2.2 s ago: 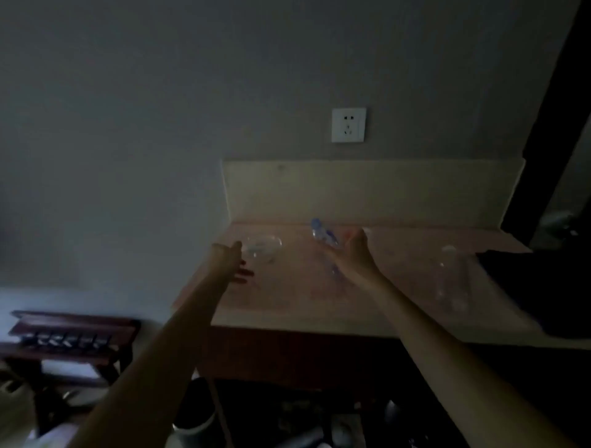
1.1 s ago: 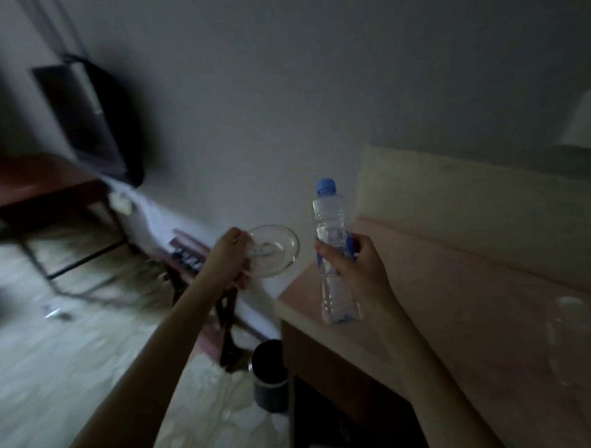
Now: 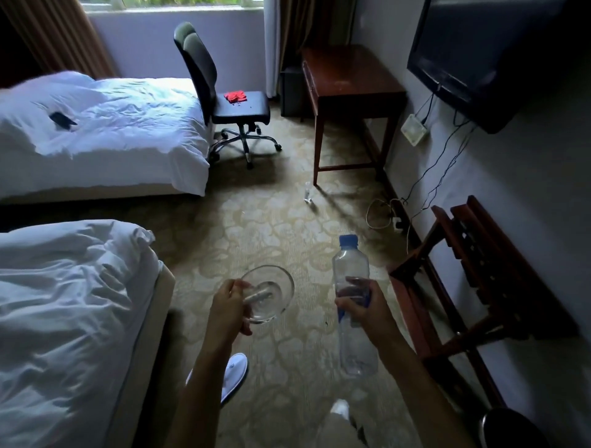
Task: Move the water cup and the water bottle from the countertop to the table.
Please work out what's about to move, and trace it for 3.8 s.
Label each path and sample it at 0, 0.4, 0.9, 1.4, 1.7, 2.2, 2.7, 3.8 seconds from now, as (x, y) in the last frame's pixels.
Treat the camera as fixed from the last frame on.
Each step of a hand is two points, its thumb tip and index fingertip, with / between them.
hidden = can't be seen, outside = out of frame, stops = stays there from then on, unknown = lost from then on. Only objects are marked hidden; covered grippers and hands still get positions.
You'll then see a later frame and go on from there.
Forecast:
clear shallow glass cup: (266, 294) (265, 190) (255, 124) (273, 81) (291, 62) (324, 68) (339, 81) (339, 74)
water bottle with blue cap: (354, 307) (321, 188) (292, 126) (304, 86) (318, 63) (340, 64) (345, 71) (345, 78)
left hand: (237, 285)/(251, 289) (246, 187)/(254, 191) (242, 124)/(248, 127) (264, 80)/(268, 83) (284, 61)/(287, 62) (323, 65)/(321, 68) (338, 75)/(340, 78) (330, 75)/(327, 77)
right hand: (336, 302)/(347, 282) (308, 178)/(316, 176) (284, 121)/(290, 121) (297, 81)/(304, 84) (314, 60)/(321, 61) (336, 61)/(347, 63) (339, 70)/(350, 69) (329, 82)/(339, 87)

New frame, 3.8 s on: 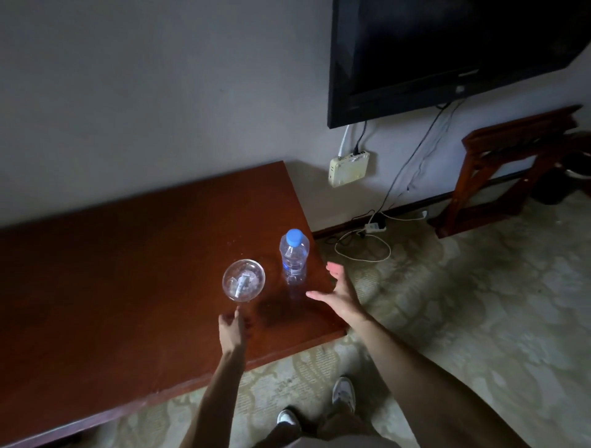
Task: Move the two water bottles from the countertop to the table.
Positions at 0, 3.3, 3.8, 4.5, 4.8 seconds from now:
left hand: (240, 306)/(241, 316) outside unknown
right hand: (308, 298)/(326, 269) outside outside outside outside

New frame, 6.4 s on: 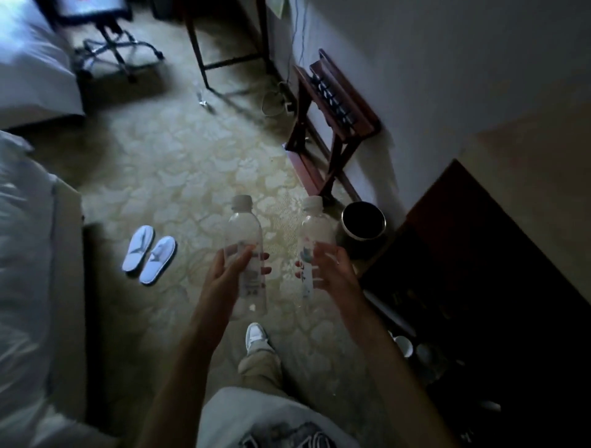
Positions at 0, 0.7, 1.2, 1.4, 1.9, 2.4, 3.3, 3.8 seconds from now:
clear bottle with white cap: (246, 256) (146, 119) (109, 37) (105, 23) outside outside outside outside
clear bottle with white cap: (317, 254) (191, 101) (150, 25) (148, 18) outside outside outside outside
left hand: (253, 250)/(254, 245) (142, 100)/(148, 111) (107, 21)/(108, 30) outside/(106, 20) outside outside outside outside
right hand: (307, 250)/(313, 248) (174, 84)/(193, 108) (136, 7)/(151, 31) (135, 3)/(150, 24) outside outside outside outside

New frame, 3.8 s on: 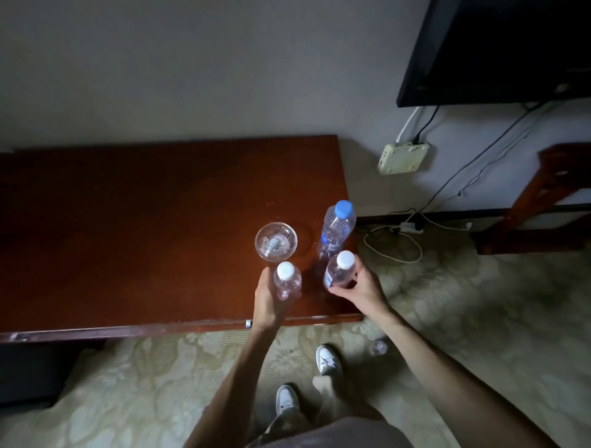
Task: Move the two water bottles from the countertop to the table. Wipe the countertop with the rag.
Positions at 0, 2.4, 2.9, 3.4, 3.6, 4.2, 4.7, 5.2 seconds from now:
left hand: (301, 289)/(283, 274) outside unknown

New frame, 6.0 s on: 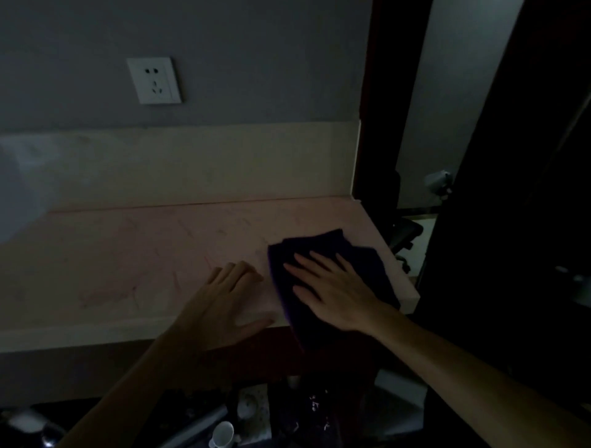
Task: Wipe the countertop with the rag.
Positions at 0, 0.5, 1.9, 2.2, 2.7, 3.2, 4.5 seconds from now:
dark purple rag: (331, 285) (285, 224) (234, 219) (209, 282) (195, 258) (184, 226) (131, 247)
left hand: (273, 318)/(258, 285) (221, 317)/(218, 281) (155, 321)/(156, 285) (155, 322)/(149, 286) (99, 328)/(96, 294) (99, 329)/(97, 293) (30, 337)/(37, 293)
right hand: (296, 285)/(287, 263) (260, 221)/(260, 211) (207, 220)/(213, 208) (175, 282)/(179, 261) (162, 257)/(168, 241) (151, 228)/(162, 215) (99, 249)/(114, 234)

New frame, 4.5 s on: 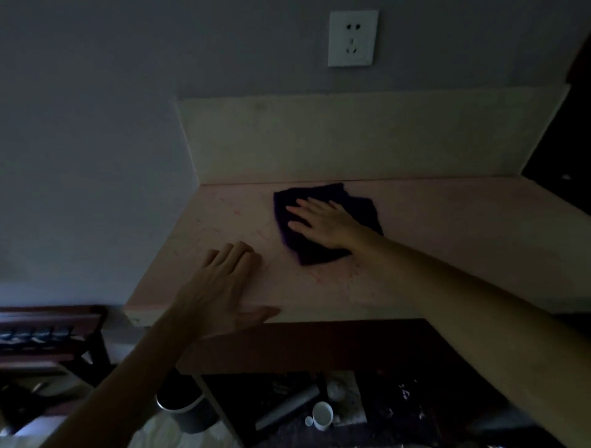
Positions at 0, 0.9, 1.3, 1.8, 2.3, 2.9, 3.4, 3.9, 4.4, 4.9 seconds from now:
dark purple rag: (326, 223) (292, 202) (270, 273) (249, 240) (241, 209) (198, 275) (221, 201) (199, 279) (219, 203) (309, 197)
left hand: (277, 310)/(255, 266) (221, 309)/(217, 265) (220, 311)/(208, 267) (184, 311)/(181, 272) (184, 313)/(178, 267) (136, 301)/(135, 238) (151, 285)/(147, 250) (139, 272)/(140, 264) (288, 306)/(274, 285) (367, 306)/(350, 266)
right hand: (291, 224)/(289, 209) (257, 199)/(262, 190) (228, 270)/(229, 246) (211, 235)/(215, 221) (206, 207)/(209, 197) (152, 269)/(157, 249) (188, 198)/(193, 191) (147, 293)/(153, 260) (185, 205)/(190, 190) (288, 198)/(284, 183)

